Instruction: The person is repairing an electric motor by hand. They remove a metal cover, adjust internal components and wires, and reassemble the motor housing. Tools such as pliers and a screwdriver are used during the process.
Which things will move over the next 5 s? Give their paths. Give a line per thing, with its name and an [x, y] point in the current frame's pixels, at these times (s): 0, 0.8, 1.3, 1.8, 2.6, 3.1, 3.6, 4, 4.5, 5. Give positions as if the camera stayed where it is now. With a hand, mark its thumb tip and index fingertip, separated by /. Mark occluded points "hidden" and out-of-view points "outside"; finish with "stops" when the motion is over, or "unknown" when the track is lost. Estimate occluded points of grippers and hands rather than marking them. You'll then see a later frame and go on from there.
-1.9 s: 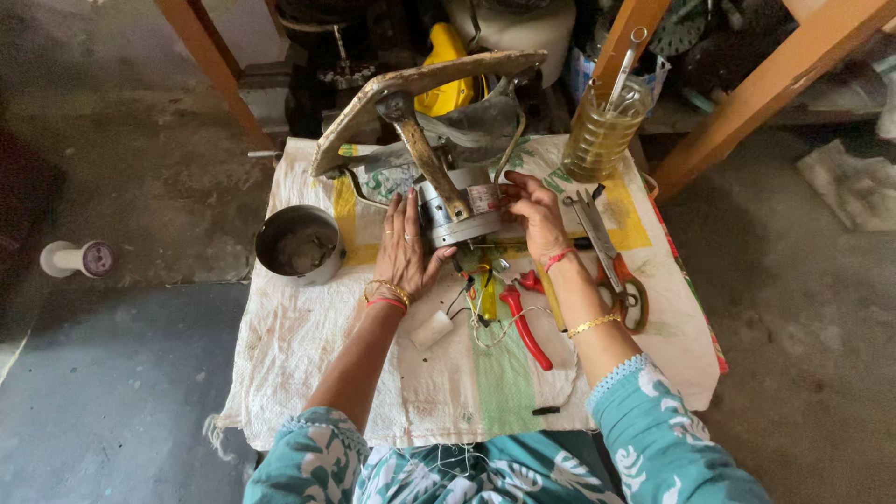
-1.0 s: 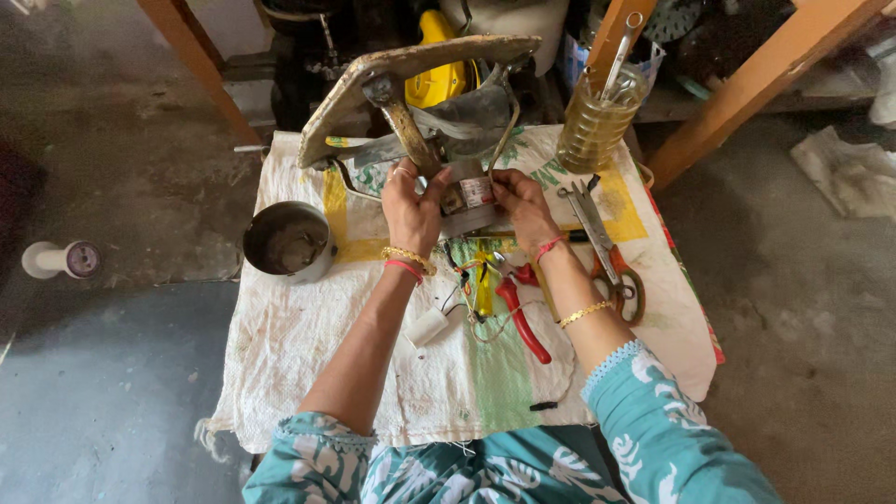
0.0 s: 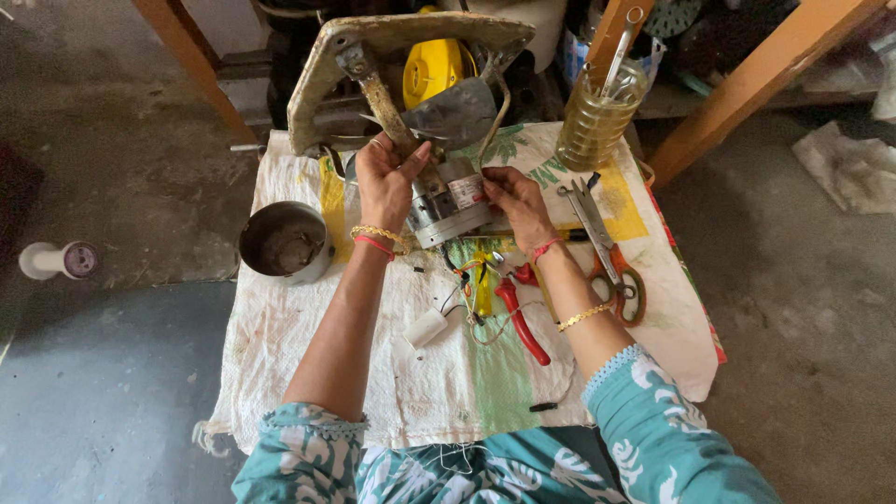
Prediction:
electric motor with fan blades and wires: [451, 202] [450, 187] [442, 191] [434, 194] [438, 203] [434, 213] [439, 220] [440, 212] [433, 216] [431, 214]
metal fan mounting frame with support arms: [410, 87] [413, 97] [411, 105] [395, 96] [378, 88] [370, 87] [371, 88] [373, 91] [367, 101] [369, 105]
left hand: [428, 145]/[421, 142] [479, 193]/[406, 170] [468, 197]/[412, 180] [459, 191]/[381, 175] [387, 159]/[365, 157] [375, 160]/[361, 153] [381, 161]/[365, 154] [389, 167]/[365, 155] [382, 176]/[353, 156] [386, 182]/[366, 174]
right hand: [489, 184]/[482, 174] [471, 152]/[478, 165] [478, 164]/[488, 172] [457, 158]/[469, 163] [444, 138]/[466, 148] [444, 135]/[465, 141] [450, 132]/[472, 133] [450, 135]/[477, 148] [429, 242]/[472, 184] [418, 252]/[459, 173]

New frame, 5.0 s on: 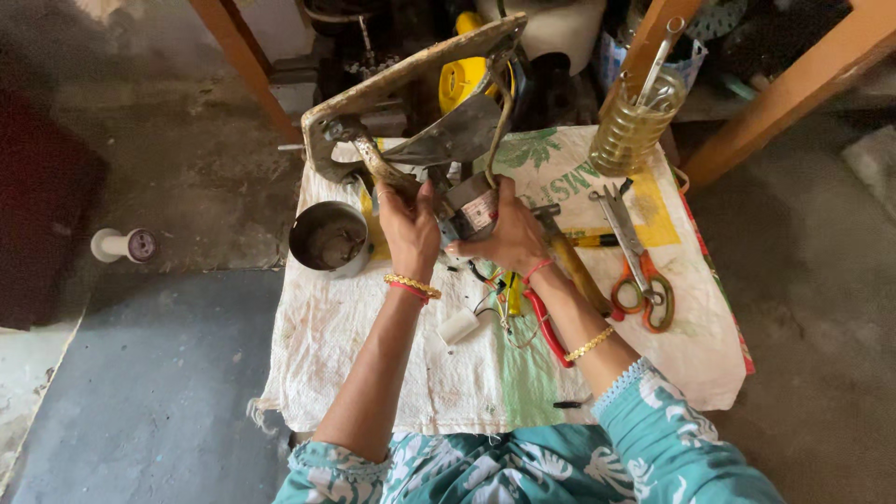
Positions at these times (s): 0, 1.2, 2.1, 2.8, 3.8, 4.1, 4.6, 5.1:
electric motor with fan blades and wires: [468, 213] [474, 214] [479, 211] [478, 215] [473, 226] [463, 229] [487, 225] [485, 209]
metal fan mounting frame with support arms: [413, 105] [419, 90] [413, 102] [419, 114] [407, 125] [396, 130] [469, 170] [481, 160]
left hand: [426, 180]/[407, 173] [463, 34]/[434, 13] [433, 57]/[409, 47] [422, 119]/[397, 122] [402, 119]/[368, 137] [381, 136]/[353, 157] [511, 219]/[472, 172] [341, 207]/[354, 204]
right hand: [454, 250]/[497, 172] [466, 249]/[504, 192] [475, 243]/[503, 188] [467, 227]/[519, 151] [453, 155]/[483, 147] [454, 155]/[483, 150] [538, 175]/[528, 195] [547, 163]/[542, 177]

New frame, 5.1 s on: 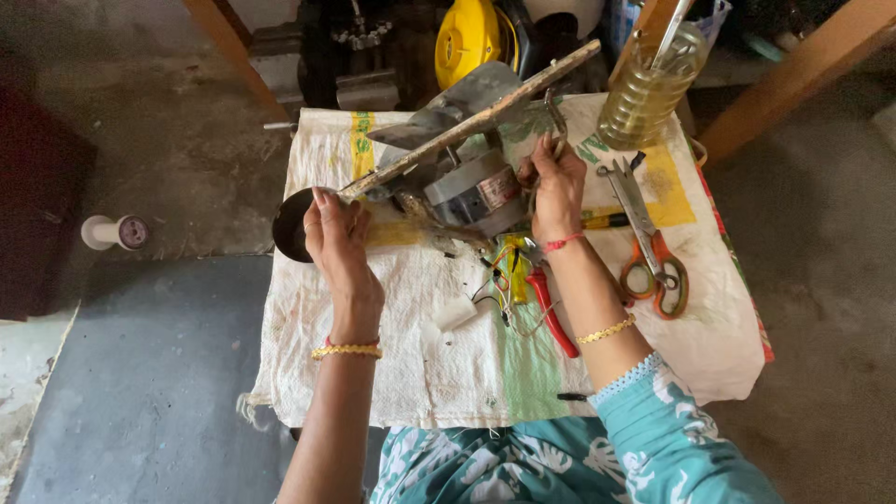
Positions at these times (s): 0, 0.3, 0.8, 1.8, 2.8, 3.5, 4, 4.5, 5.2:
electric motor with fan blades and wires: [476, 193] [476, 193] [476, 193] [481, 190] [475, 191] [483, 167] [498, 161] [485, 155] [457, 160]
metal fan mounting frame with support arms: [469, 137] [470, 135] [472, 128] [473, 131] [470, 131] [431, 91] [422, 119] [450, 145] [473, 232]
left hand: [319, 196]/[335, 192] [354, 217]/[383, 206] [393, 228]/[389, 187] [450, 232]/[405, 188] [477, 227]/[430, 169] [493, 214]/[428, 144] [488, 221]/[451, 153] [451, 171]/[465, 170] [432, 160]/[454, 180]
right hand: [542, 138]/[537, 153] [543, 140]/[532, 155] [536, 144]/[529, 164] [522, 168]/[522, 155] [517, 171]/[500, 141] [519, 131]/[509, 150] [507, 105]/[507, 117] [502, 77]/[488, 120] [487, 101]/[498, 124]

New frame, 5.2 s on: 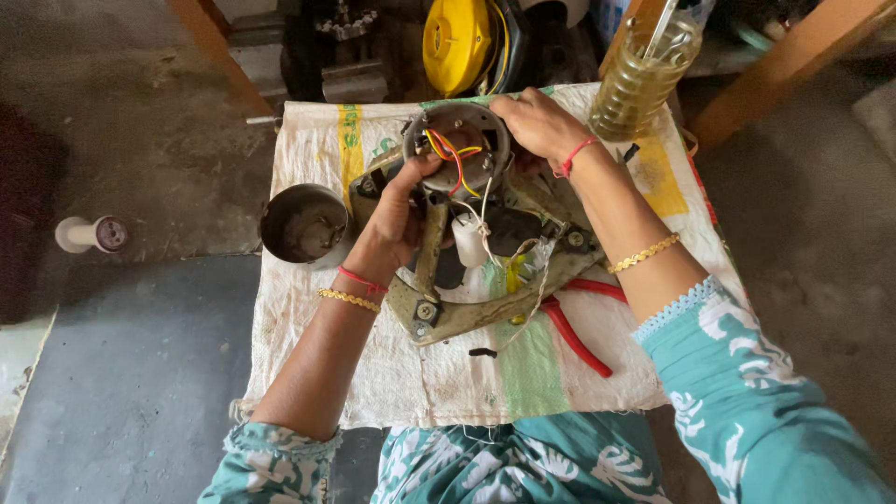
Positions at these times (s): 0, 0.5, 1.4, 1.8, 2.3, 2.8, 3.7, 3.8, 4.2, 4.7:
left hand: [430, 158]/[453, 177] [408, 211]/[408, 215] [425, 236]/[434, 237] [450, 231]/[435, 235] [420, 215]/[415, 230] [383, 207]/[355, 217] [367, 235]/[347, 197] [367, 229]/[349, 198] [368, 239]/[348, 199] [357, 237]/[336, 202]
right hand: [487, 94]/[498, 118] [559, 129]/[552, 123] [513, 163]/[515, 165] [514, 162]/[516, 166] [510, 164]/[529, 187] [512, 163]/[531, 187] [502, 182]/[520, 183] [506, 179]/[521, 182] [520, 150]/[549, 181] [582, 107]/[587, 133]

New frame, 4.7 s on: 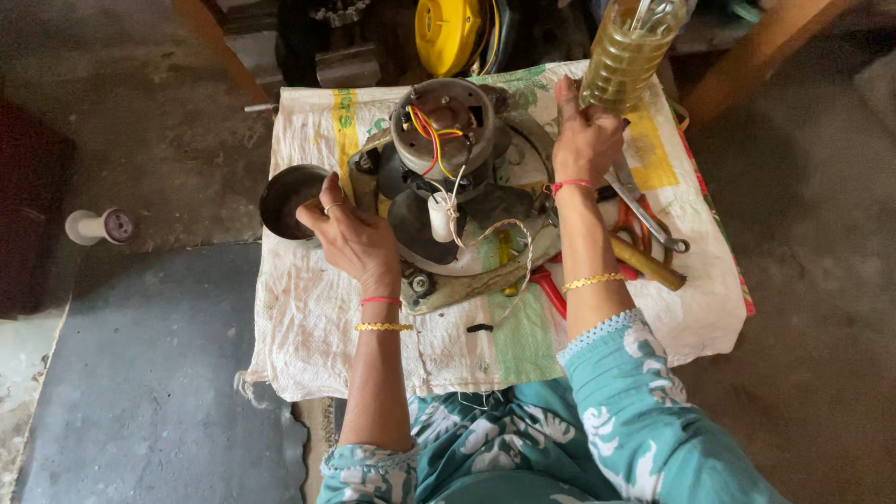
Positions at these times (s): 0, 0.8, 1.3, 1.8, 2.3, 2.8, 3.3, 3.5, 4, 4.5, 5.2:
electric motor with fan blades and wires: [444, 136] [444, 136] [445, 136] [445, 124] [456, 138] [572, 170] [594, 200] [589, 204] [614, 199] [633, 195] [509, 154]
metal fan mounting frame with support arms: [456, 204] [455, 197] [455, 197] [455, 197] [455, 197] [455, 197] [455, 197] [455, 186] [461, 187] [402, 110] [349, 20]
left hand: [351, 208]/[331, 173] [377, 171]/[349, 142] [350, 169]/[410, 144] [335, 154]/[413, 138] [324, 182]/[420, 147] [390, 230]/[343, 221] [336, 224]/[362, 215] [366, 236]/[355, 222] [388, 226]/[376, 216] [332, 136]/[325, 98] [263, 29]/outside
right hand: [562, 79]/[569, 106] [531, 91]/[540, 93] [471, 92]/[451, 93] [470, 88]/[454, 97] [485, 82]/[455, 91] [662, 152]/[635, 142] [688, 156]/[657, 139] [678, 163]/[649, 148] [719, 171]/[692, 154] [736, 185]/[713, 171] [570, 148]/[553, 145]

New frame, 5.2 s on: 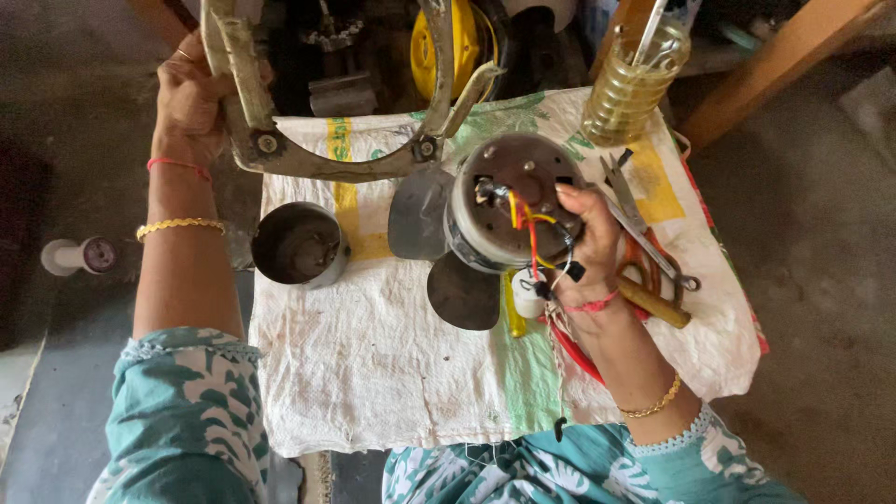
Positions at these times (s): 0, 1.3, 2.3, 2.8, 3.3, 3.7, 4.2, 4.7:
electric motor with fan blades and wires: [511, 206] [452, 204] stops
metal fan mounting frame with support arms: [336, 70] [318, 120] stops
left hand: [243, 76]/[235, 31] [354, 273]/[322, 255] [405, 297]/[412, 267] [407, 291]/[414, 269] [391, 294]/[362, 259] [428, 289]/[418, 282] [330, 253]/[340, 256] [324, 213]/[312, 207]
right hand: [576, 200]/[558, 196] [558, 186]/[541, 194] [517, 222]/[539, 172] [463, 273]/[523, 181] [473, 256]/[520, 187] [560, 211]/[559, 223] stops

